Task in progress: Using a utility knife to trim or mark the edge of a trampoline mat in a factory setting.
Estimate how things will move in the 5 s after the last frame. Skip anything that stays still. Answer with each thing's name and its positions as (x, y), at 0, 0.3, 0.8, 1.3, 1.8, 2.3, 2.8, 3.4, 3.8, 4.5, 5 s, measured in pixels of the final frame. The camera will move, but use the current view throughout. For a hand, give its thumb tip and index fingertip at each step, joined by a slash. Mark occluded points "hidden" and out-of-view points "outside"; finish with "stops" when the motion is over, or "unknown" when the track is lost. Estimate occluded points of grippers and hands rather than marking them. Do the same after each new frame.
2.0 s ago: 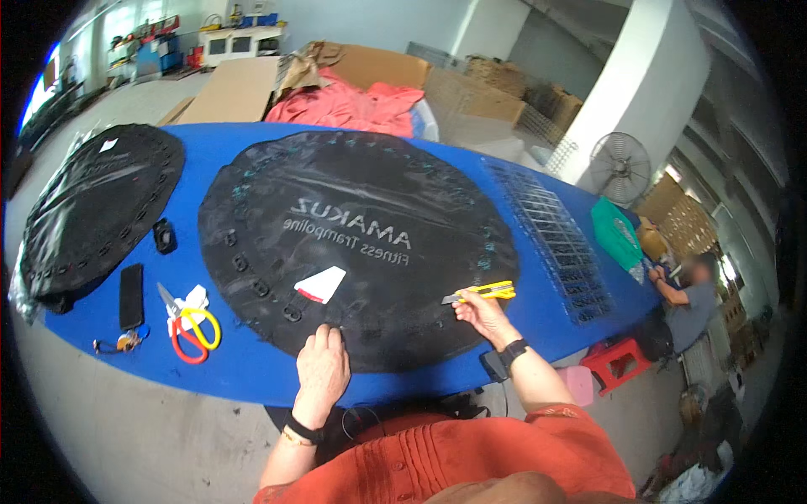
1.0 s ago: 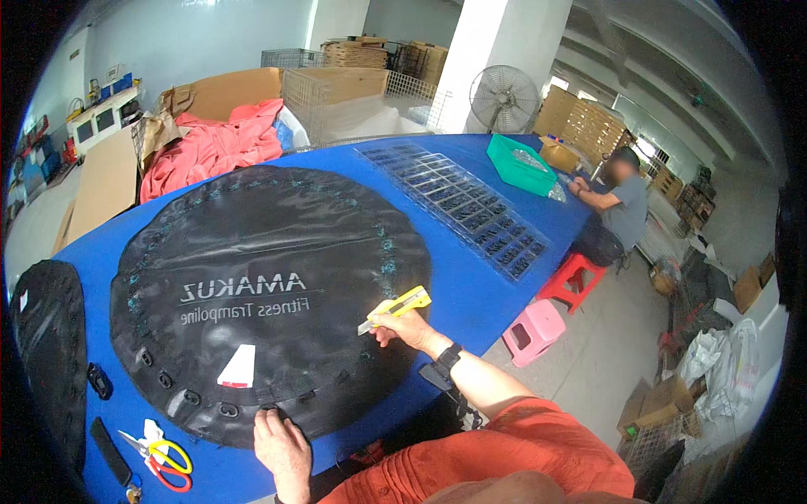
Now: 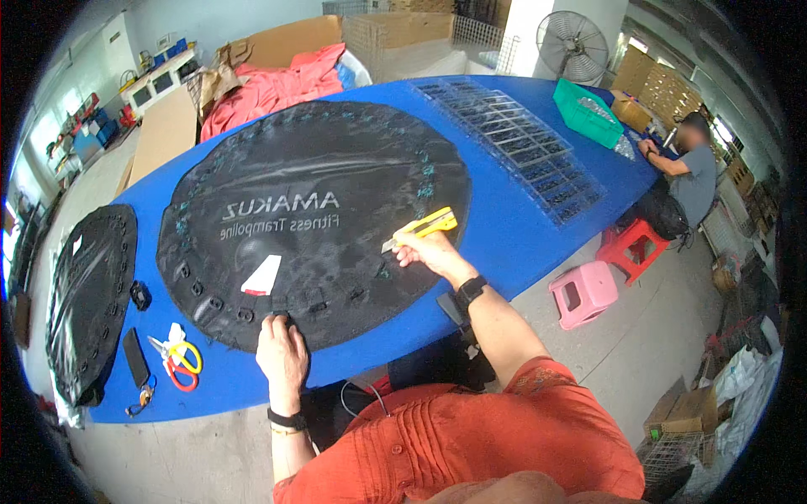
yellow utility knife: (421, 228) (422, 229) (438, 231) (400, 255) (330, 289) (321, 294) (324, 296) (333, 297) (339, 299) (341, 295) (320, 300)
left hand: (292, 329)/(284, 316) (291, 330)/(282, 318) (308, 335)/(293, 321) (310, 347)/(299, 327) stops
right hand: (397, 235)/(394, 237) (398, 236)/(395, 241) (414, 236)/(414, 238) (375, 264)/(372, 261) (304, 306)/(303, 299) (298, 309)/(293, 303) (300, 311)/(296, 305) (308, 311)/(304, 304) (316, 313)/(312, 304) (316, 306)/(315, 299) (299, 312)/(292, 302)

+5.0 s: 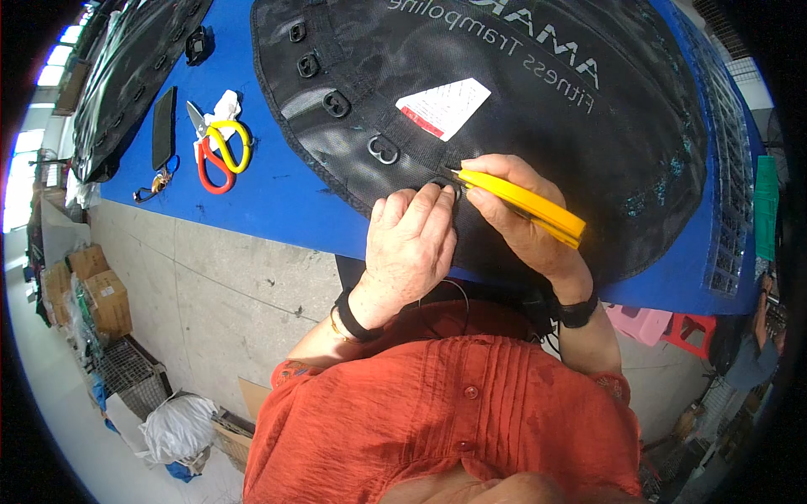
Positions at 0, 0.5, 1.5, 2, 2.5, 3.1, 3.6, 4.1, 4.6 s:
yellow utility knife: (521, 200) (517, 200) (535, 211) (520, 201) (518, 203) (528, 215) (540, 215) (518, 202) (516, 200)
right hand: (475, 192)/(474, 168) (472, 194)/(470, 170) (492, 204)/(493, 183) (477, 193)/(474, 170) (475, 195)/(473, 172) (488, 206)/(488, 184) (494, 202)/(495, 180) (475, 192)/(472, 170) (473, 190)/(470, 170)

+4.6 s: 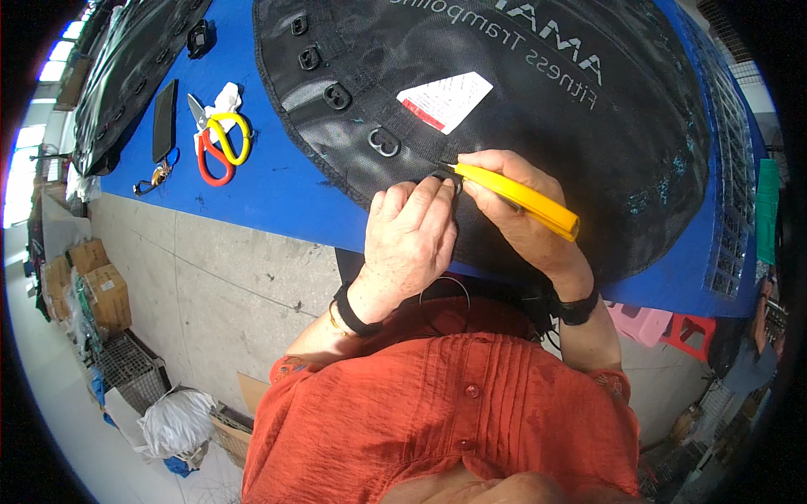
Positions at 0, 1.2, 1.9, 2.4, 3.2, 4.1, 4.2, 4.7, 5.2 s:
yellow utility knife: (517, 194) (539, 210) (520, 198) (518, 196) (520, 206) (537, 216) (538, 215) (529, 205) (520, 202)
right hand: (473, 183)/(470, 162) (496, 201)/(499, 181) (478, 188)/(474, 165) (475, 184)/(472, 161) (480, 193)/(479, 170) (497, 203)/(500, 183) (496, 203)/(500, 182) (486, 193)/(486, 171) (476, 191)/(473, 168)

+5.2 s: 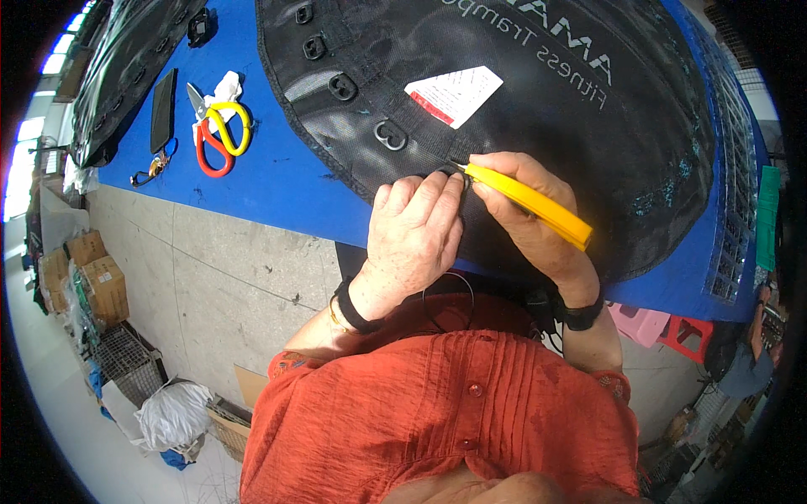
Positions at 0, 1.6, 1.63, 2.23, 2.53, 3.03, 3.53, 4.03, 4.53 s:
yellow utility knife: (528, 199) (554, 214) (557, 215) (632, 250) (630, 247) (623, 245) stops
right hand: (483, 187)/(481, 163) (511, 202)/(513, 183) (514, 202)/(516, 183) (616, 226)/(615, 205) (613, 225)/(612, 203) (605, 224)/(605, 205) stops

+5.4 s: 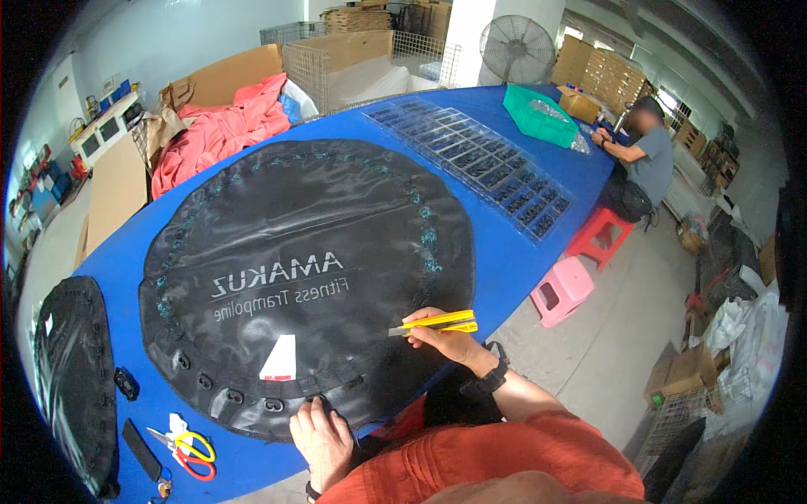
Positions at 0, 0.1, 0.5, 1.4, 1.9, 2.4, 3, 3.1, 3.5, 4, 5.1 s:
yellow utility knife: (436, 324) (436, 324) (426, 333) (437, 320) (446, 307) stops
left hand: (333, 416)/(316, 399) (331, 416)/(314, 400) (320, 419)/(308, 405) (320, 405)/(313, 414) unknown
right hand: (412, 330)/(405, 320) (412, 331)/(404, 322) (402, 340)/(393, 332) (415, 325)/(406, 316) (425, 312)/(414, 305) (424, 311)/(414, 302) (426, 307)/(414, 302) (425, 306)/(413, 302) (424, 310)/(412, 303) stops

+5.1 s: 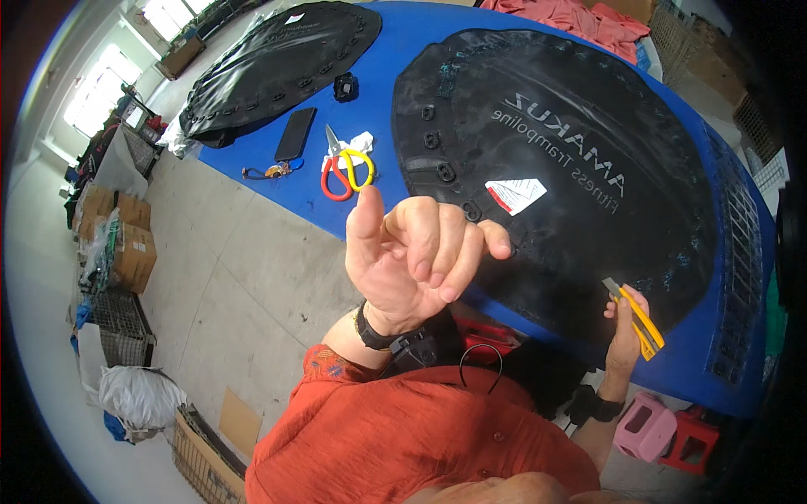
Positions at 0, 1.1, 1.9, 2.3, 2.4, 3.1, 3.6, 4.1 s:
left hand: (349, 182)/(408, 277) (329, 480)/(384, 464) (495, 277)/(504, 252) (490, 279)/(498, 252) (490, 277)/(498, 252) (497, 281)/(506, 256) (500, 276)/(508, 252) (503, 275)/(509, 251)

